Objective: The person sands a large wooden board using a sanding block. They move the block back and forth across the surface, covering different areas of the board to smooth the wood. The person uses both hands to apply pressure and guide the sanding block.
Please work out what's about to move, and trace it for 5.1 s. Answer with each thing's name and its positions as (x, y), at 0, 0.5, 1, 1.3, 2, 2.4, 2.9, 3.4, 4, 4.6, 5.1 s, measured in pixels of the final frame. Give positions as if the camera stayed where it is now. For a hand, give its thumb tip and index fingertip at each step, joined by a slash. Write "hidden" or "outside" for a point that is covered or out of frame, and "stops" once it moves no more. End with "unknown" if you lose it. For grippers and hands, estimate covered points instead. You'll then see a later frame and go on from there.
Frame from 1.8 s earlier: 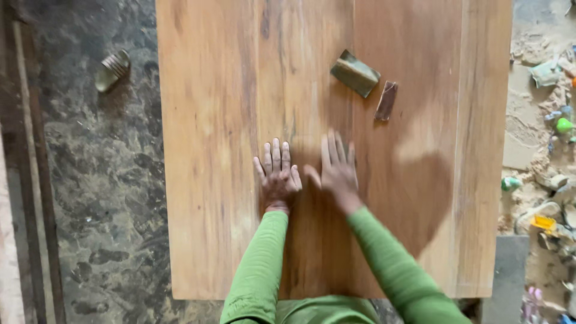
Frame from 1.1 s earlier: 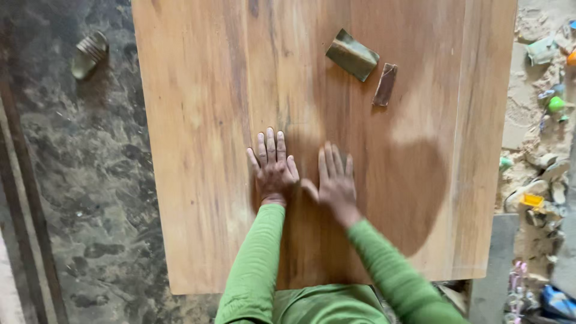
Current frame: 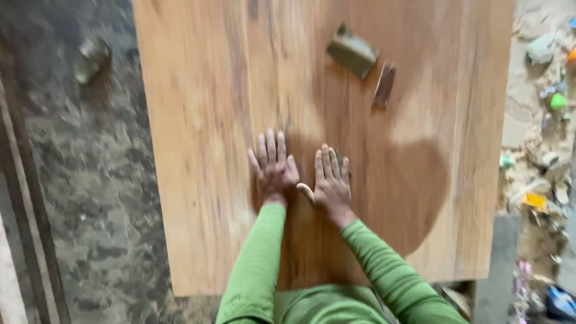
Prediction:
large green sandpaper sheet: (352, 51) (352, 51) (352, 51) (352, 51) (352, 51) (352, 51) (352, 51) (352, 51) (379, 39) (299, 209) (287, 174)
small folded sandpaper pad: (332, 158) (342, 161) hidden hidden hidden hidden hidden (334, 161) (366, 164) (347, 182) (337, 170)
left hand: (291, 157)/(278, 132) (289, 156)/(278, 132) (289, 156)/(278, 132) (289, 157)/(277, 134) (288, 158)/(276, 134) (288, 156)/(277, 132) (289, 155)/(277, 131) (291, 157)/(280, 132) (363, 87)/(362, 54) (316, 216)/(303, 188) (309, 197)/(297, 171)
right hand: (295, 182)/(320, 144) (310, 185)/(331, 153) (315, 159)/(344, 134) (317, 95)/(349, 77) (309, 93)/(338, 66) (310, 156)/(334, 128) (307, 181)/(333, 149) (304, 178)/(326, 148) (335, 189)/(362, 161) (322, 206)/(342, 178) (316, 198)/(334, 168)

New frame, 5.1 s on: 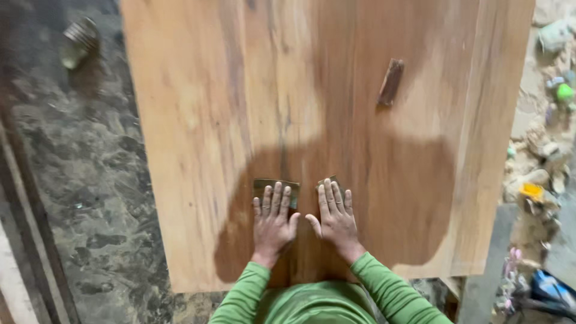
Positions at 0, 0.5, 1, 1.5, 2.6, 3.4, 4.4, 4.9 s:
large green sandpaper sheet: (276, 192) (271, 174) (273, 143) (267, 131) (271, 155) (274, 160) (273, 150) (277, 132)
small folded sandpaper pad: (328, 187) (327, 186) (328, 129) hidden hidden hidden hidden hidden
left hand: (300, 214)/(288, 187) (301, 208)/(286, 181) (295, 155)/(293, 137) (300, 200)/(285, 172) (294, 171)/(281, 143) (295, 170)/(291, 149) (296, 166)/(290, 141) (298, 151)/(294, 126)
right hand: (307, 215)/(325, 185) (300, 210)/(318, 180) (302, 149)/(324, 123) (301, 194)/(317, 167) (296, 186)/(310, 160) (299, 179)/(308, 157) (297, 168)/(308, 143) (300, 152)/(310, 127)

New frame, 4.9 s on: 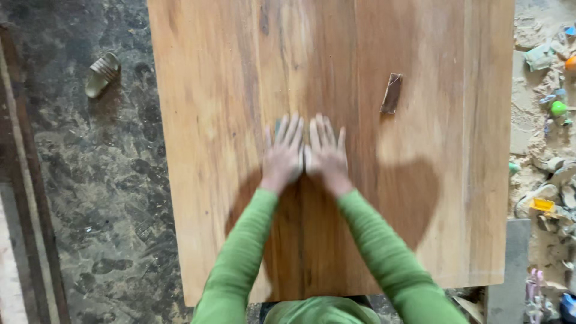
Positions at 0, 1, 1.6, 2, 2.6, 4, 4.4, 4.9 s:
large green sandpaper sheet: (284, 129) (291, 144) (274, 134) (264, 128) (267, 157) hidden hidden hidden
small folded sandpaper pad: hidden hidden (358, 202) (337, 178) hidden hidden hidden hidden
left hand: (305, 147)/(299, 122) (314, 161)/(311, 137) (300, 209)/(288, 181) (295, 198)/(273, 173) (292, 166)/(279, 143) (313, 152)/(294, 125) (347, 153)/(334, 123) (381, 172)/(373, 141)
right hand: (306, 147)/(316, 122) (316, 159)/(326, 131) (331, 221)/(351, 193) (308, 203)/(332, 172) (307, 191)/(328, 159) (361, 167)/(396, 136) (389, 168)/(421, 140) (414, 184)/(452, 167)

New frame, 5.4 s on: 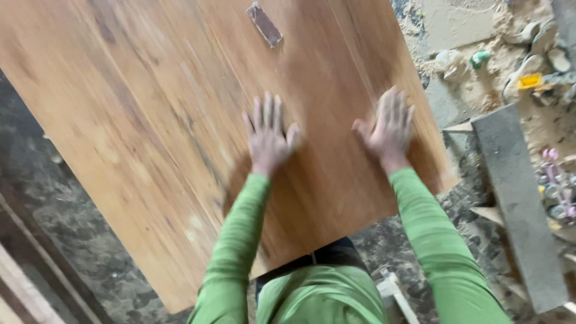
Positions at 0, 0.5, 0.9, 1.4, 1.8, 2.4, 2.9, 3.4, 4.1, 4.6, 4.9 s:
large green sandpaper sheet: hidden (232, 151) (149, 145) (149, 145) (157, 210) (119, 265) (78, 276) (107, 256) (51, 118) stops
left hand: (296, 126)/(277, 98) (273, 130)/(250, 106) (287, 204)/(266, 181) (255, 151)/(221, 132) (252, 155)/(226, 136) (229, 202)/(202, 186) (201, 212)/(169, 204) (201, 214)/(171, 205) (180, 207)/(150, 201) (174, 223)/(147, 217) (173, 226)/(146, 220)
right hand: (354, 120)/(388, 88) (286, 133)/(309, 90) (293, 220)/(292, 182) (282, 217)/(284, 176) (269, 207)/(268, 171) (243, 229)/(230, 189) (244, 236)/(217, 212) (231, 232)/(207, 204) (184, 179)/(164, 145) (150, 176)/(131, 136) (196, 240)/(167, 218)

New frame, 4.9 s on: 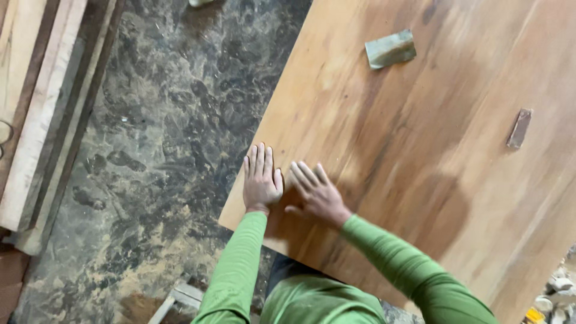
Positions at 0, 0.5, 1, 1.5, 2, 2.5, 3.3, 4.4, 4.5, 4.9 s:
small folded sandpaper pad: hidden hidden hidden hidden hidden hidden (289, 209) (318, 181) (311, 153) (290, 217)
left hand: (278, 170)/(268, 147) (277, 172)/(268, 149) (280, 176)/(271, 152) (278, 173)/(270, 150) (277, 174)/(268, 151) (277, 173)/(267, 151) (261, 219)/(263, 195) (316, 126)/(330, 90) (302, 130)/(318, 96) (315, 108)/(323, 71)
right hand: (291, 198)/(295, 163) (302, 155)/(293, 128) (306, 83)/(330, 44) (284, 90)/(306, 54) (289, 157)/(292, 125) (282, 189)/(302, 162) (257, 235)/(283, 213) (280, 169)/(315, 172) (268, 157)/(301, 158) (247, 205)/(282, 212)

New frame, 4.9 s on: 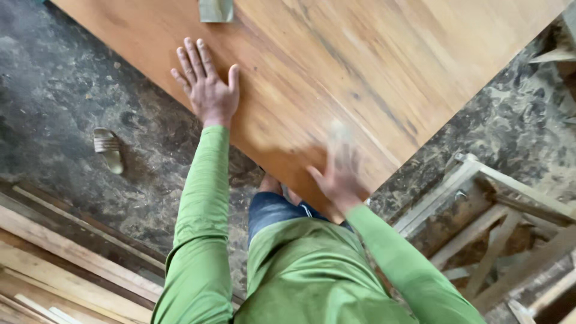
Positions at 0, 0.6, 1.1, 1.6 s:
small folded sandpaper pad: (339, 134) (315, 161) (322, 204) (304, 185)
left hand: (235, 65)/(196, 41) (229, 66)/(192, 45) (229, 76)/(193, 48) (242, 91)/(211, 61)
right hand: (308, 171)/(331, 141) (292, 197)/(310, 165) (296, 227)/(309, 196) (273, 208)/(297, 180)

